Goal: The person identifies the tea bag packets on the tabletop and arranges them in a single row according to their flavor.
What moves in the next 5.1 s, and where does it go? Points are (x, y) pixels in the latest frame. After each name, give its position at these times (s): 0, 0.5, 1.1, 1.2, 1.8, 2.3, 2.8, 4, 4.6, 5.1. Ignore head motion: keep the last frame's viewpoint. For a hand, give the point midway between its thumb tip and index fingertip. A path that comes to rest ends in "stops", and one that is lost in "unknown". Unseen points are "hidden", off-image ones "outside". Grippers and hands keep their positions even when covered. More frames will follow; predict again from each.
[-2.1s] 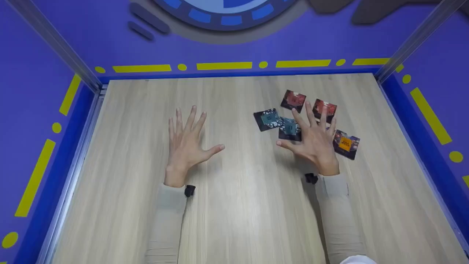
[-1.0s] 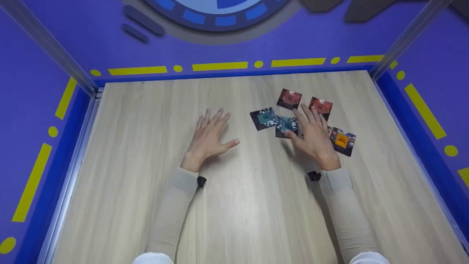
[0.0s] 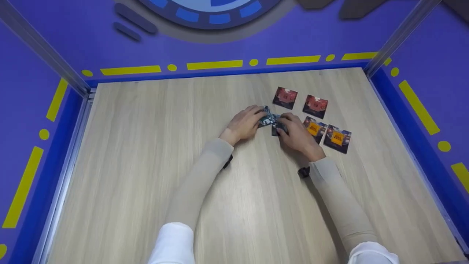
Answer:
teal tea bag packet: (263, 117) (263, 116) (260, 118) (260, 119) (246, 124) (226, 129) (205, 133) (168, 142) stops
teal tea bag packet: (281, 125) (281, 124) (281, 125) (281, 124) (281, 124) (281, 125) (281, 125) (280, 125) (277, 125) (262, 128)
left hand: (266, 119) (267, 122) (263, 122) (262, 123) (251, 128) (231, 132) (211, 135) (173, 143) stops
right hand: (279, 128) (279, 130) (278, 130) (278, 130) (278, 130) (278, 130) (278, 130) (279, 129) (275, 131) (261, 134)

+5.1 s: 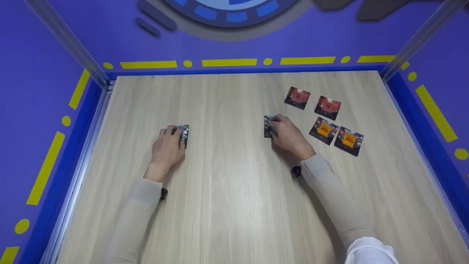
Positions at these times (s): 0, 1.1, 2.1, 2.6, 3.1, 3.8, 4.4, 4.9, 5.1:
teal tea bag packet: (273, 126) (226, 134) (200, 136) stops
right hand: (271, 132) (225, 139) (199, 140) (197, 140) (196, 139) (218, 134) (246, 128) (276, 122) (287, 123)

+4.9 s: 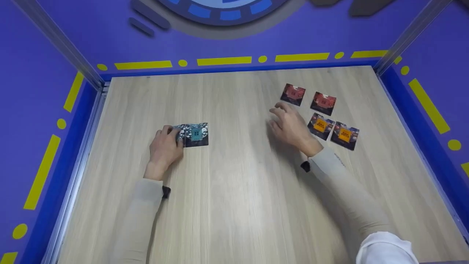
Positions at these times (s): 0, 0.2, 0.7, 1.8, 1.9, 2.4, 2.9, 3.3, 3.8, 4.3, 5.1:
orange tea bag packet: (320, 126) (320, 126) (320, 126) (318, 126) (317, 126) (309, 125) (300, 125) (289, 124) (271, 125) (253, 127) (235, 130)
right hand: (273, 119) (284, 120) (305, 122) (315, 126) (314, 126) (307, 127) (297, 126) (286, 126) (269, 128) (252, 130) (234, 133)

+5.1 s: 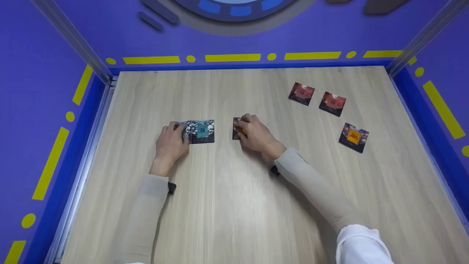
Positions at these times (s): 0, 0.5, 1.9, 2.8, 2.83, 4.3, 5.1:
orange tea bag packet: (241, 128) (230, 130) (223, 131) stops
right hand: (240, 131) (229, 132) (225, 133) (265, 124) (268, 124) (342, 133) (351, 137)

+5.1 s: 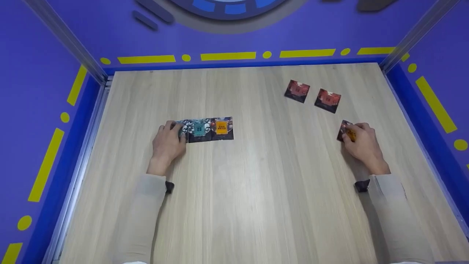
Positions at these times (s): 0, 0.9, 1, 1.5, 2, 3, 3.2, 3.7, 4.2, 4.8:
orange tea bag packet: (350, 134) (335, 131) (332, 131) (319, 128) (306, 126) (284, 125) (278, 124) (266, 125) (253, 126) (243, 127)
right hand: (347, 133) (333, 132) (330, 132) (317, 129) (305, 128) (282, 128) (276, 128) (264, 128) (253, 129) (242, 130)

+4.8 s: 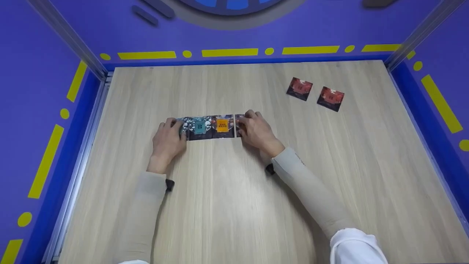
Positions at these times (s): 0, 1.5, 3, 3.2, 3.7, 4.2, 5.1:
red tea bag packet: (299, 89) (299, 89) (297, 87) (296, 87) (296, 88) (295, 89) (292, 95)
right hand: (243, 128) (254, 117) (295, 91) (296, 91) (295, 91) (294, 92) (290, 100)

